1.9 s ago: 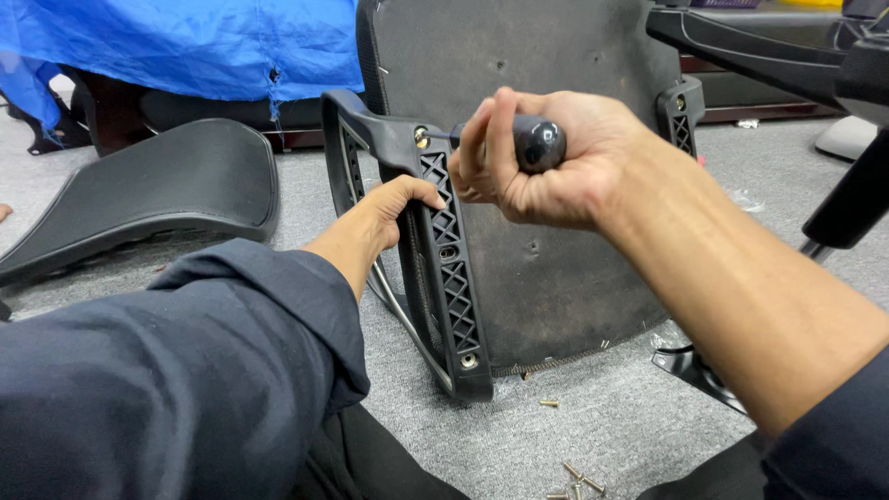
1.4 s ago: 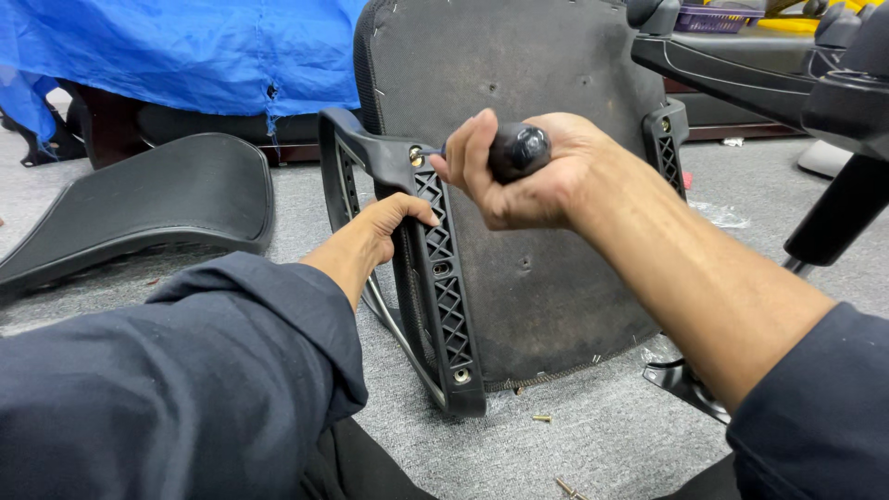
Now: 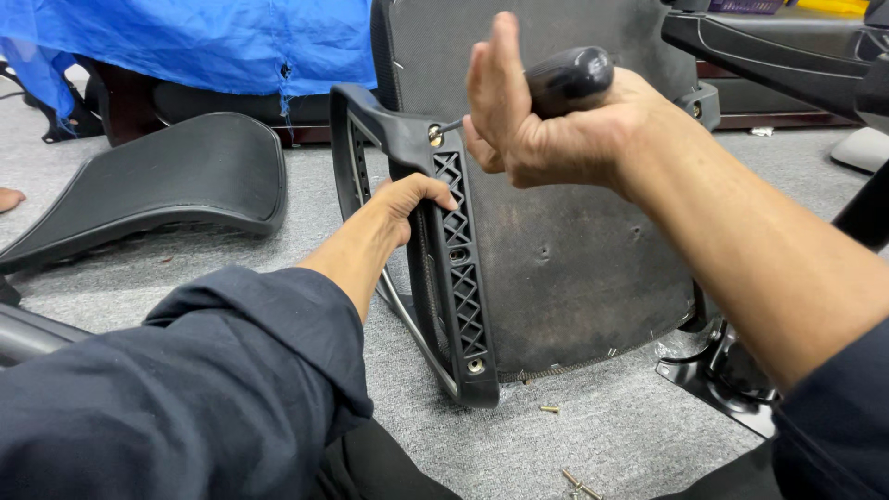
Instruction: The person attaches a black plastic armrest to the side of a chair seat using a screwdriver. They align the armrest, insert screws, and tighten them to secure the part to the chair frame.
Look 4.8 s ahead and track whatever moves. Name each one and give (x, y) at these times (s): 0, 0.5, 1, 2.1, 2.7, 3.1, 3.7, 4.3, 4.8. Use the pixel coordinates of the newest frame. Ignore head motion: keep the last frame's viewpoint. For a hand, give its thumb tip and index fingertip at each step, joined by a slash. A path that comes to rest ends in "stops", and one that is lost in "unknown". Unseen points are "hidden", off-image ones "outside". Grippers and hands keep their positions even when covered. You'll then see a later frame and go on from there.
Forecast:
black-handled screwdriver: (549, 87) (582, 52) (559, 107) (551, 130) (544, 123) (544, 122) (529, 131) (550, 127) (548, 126)
right hand: (527, 87)/(478, 103) (553, 33)/(485, 76) (526, 104)/(521, 105) (514, 98)/(483, 118) (521, 129)/(460, 130) (508, 101)/(467, 134) (506, 126)/(448, 130) (512, 111)/(485, 132) (528, 134)/(467, 139)

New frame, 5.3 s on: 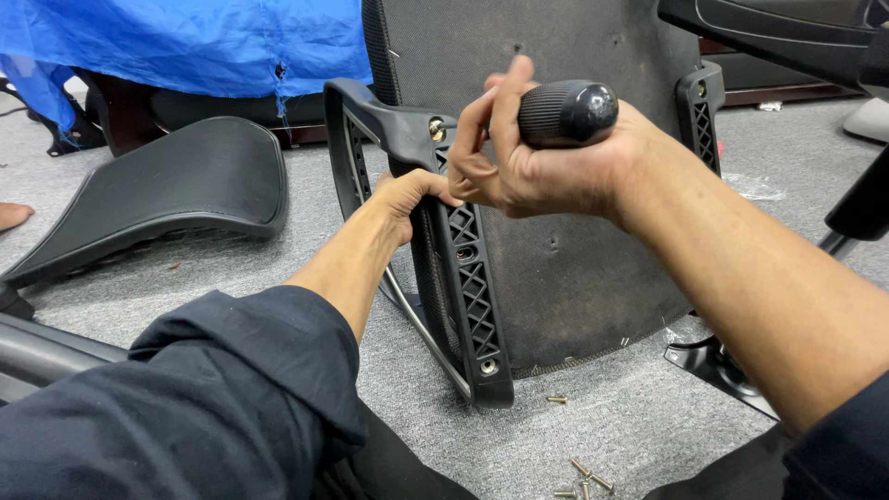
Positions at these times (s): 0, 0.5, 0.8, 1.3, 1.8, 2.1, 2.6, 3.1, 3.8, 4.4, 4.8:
black-handled screwdriver: (545, 114) (535, 111) (535, 132) (543, 120) (539, 133) (540, 141) (546, 132) (542, 145) (521, 162) (559, 122) (557, 108)
right hand: (506, 80)/(479, 120) (503, 118)/(461, 122) (513, 131)/(458, 133) (512, 107)/(474, 150) (511, 132)/(464, 170) (509, 86)/(462, 130) (514, 117)/(467, 137) (504, 119)/(443, 127) (493, 139)/(451, 168) (516, 100)/(467, 129) (537, 107)/(499, 165)

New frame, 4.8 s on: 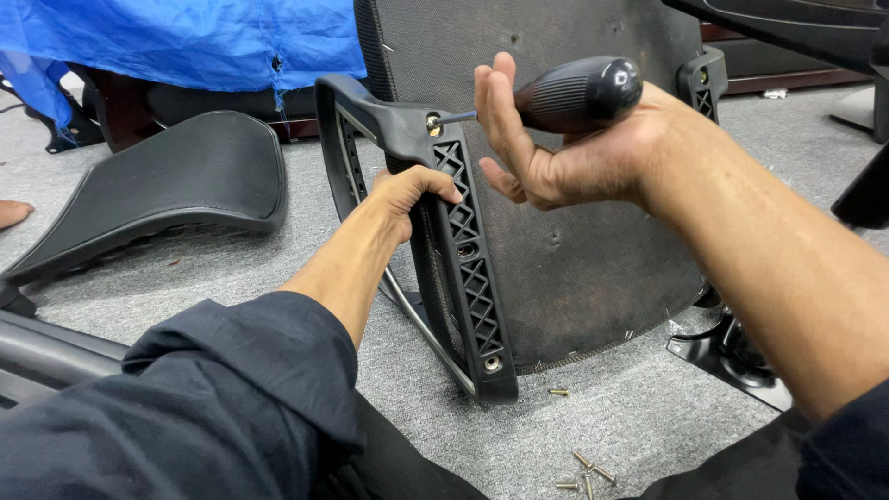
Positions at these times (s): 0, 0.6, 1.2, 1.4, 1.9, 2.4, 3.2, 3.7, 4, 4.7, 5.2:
black-handled screwdriver: (556, 100) (557, 118) (554, 115) (544, 133) (545, 126) (561, 105) (537, 132) (544, 127) (548, 122) (551, 126) (542, 113)
right hand: (535, 99)/(497, 159) (517, 105)/(487, 132) (520, 123)/(477, 129) (509, 131)/(470, 140) (500, 98)/(464, 148) (535, 106)/(480, 155) (501, 122)/(490, 123) (517, 117)/(491, 110) (511, 92)/(473, 139) (519, 129)/(463, 110) (516, 127)/(469, 113)

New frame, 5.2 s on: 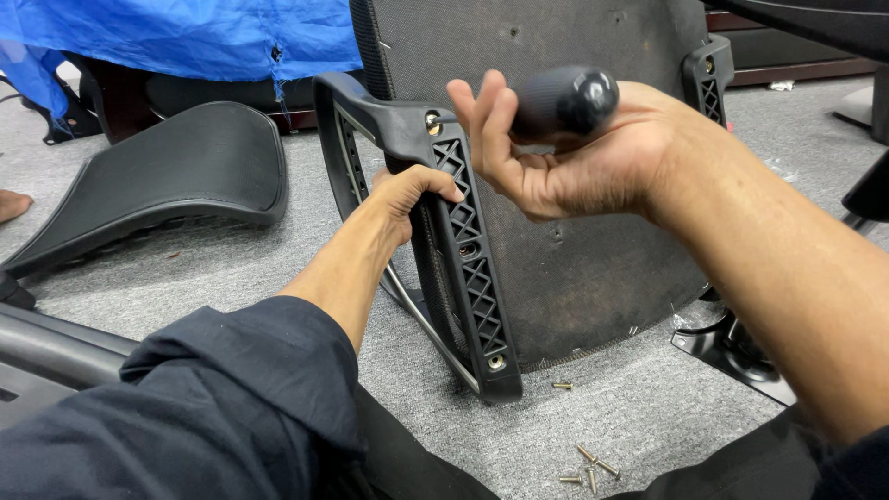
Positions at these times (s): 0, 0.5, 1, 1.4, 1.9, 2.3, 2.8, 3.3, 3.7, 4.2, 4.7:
black-handled screwdriver: (545, 106) (547, 119) (551, 99) (547, 115) (558, 101) (554, 104) (524, 142) (552, 102) (543, 95) (531, 117) (546, 111)
right hand: (518, 120)/(470, 106) (516, 102)/(481, 137) (525, 95)/(462, 167) (513, 72)/(471, 128) (532, 99)/(501, 118) (531, 90)/(487, 113) (493, 110)/(453, 120) (520, 106)/(465, 86) (487, 62)/(462, 99) (505, 120)/(446, 122) (509, 110)/(448, 109)

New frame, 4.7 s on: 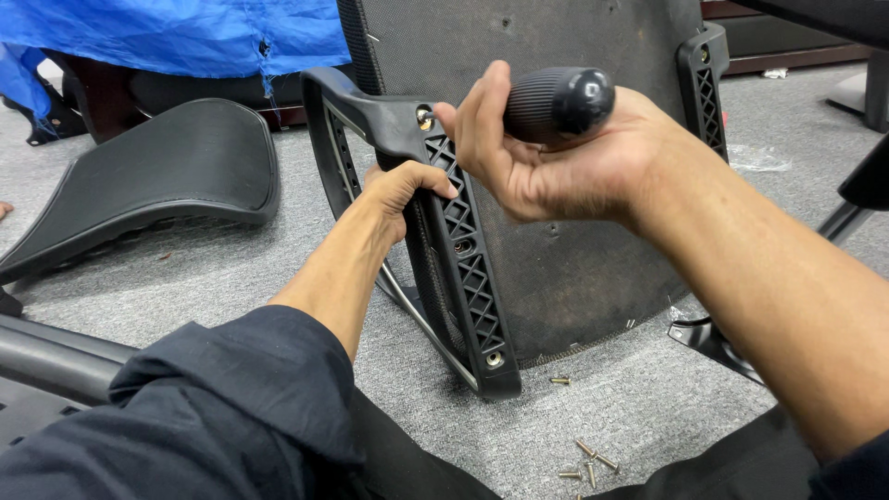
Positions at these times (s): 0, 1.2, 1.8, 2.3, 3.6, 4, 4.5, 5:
black-handled screwdriver: (538, 106) (547, 90) (545, 96) (525, 100) (545, 107) (558, 104) (533, 137) (557, 80)
right hand: (501, 104)/(438, 104) (520, 83)/(452, 104) (513, 101)/(461, 129) (498, 109)/(447, 119) (522, 109)/(463, 152) (518, 117)/(491, 109) (494, 90)/(472, 134) (527, 82)/(467, 132)

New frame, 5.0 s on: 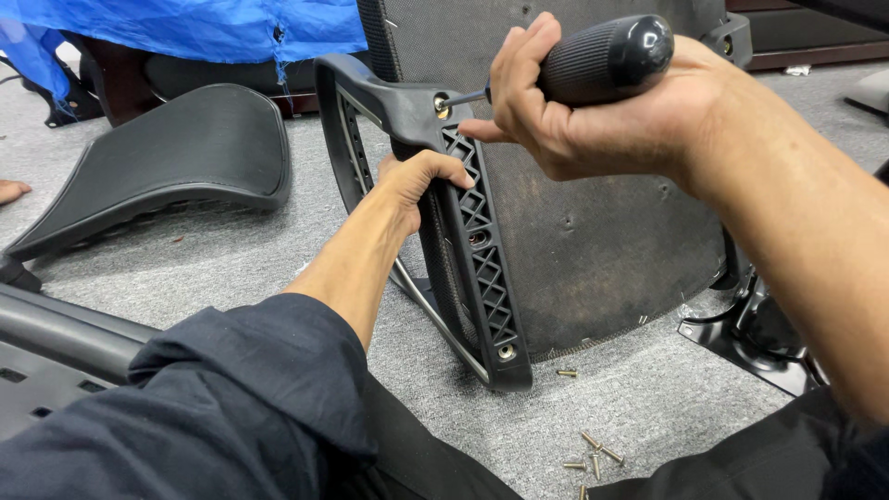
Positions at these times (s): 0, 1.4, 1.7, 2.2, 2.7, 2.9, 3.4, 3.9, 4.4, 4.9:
black-handled screwdriver: (581, 67) (579, 91) (542, 169) (552, 138) (567, 82) (570, 159) (573, 153) (579, 124) (586, 119) (577, 95)
right hand: (549, 68)/(485, 120) (544, 80)/(474, 93) (497, 109)/(459, 156) (505, 96)/(480, 134) (524, 72)/(471, 76) (492, 83)/(480, 155) (528, 111)/(487, 133) (532, 74)/(495, 133) (538, 99)/(497, 104) (532, 88)/(466, 100)

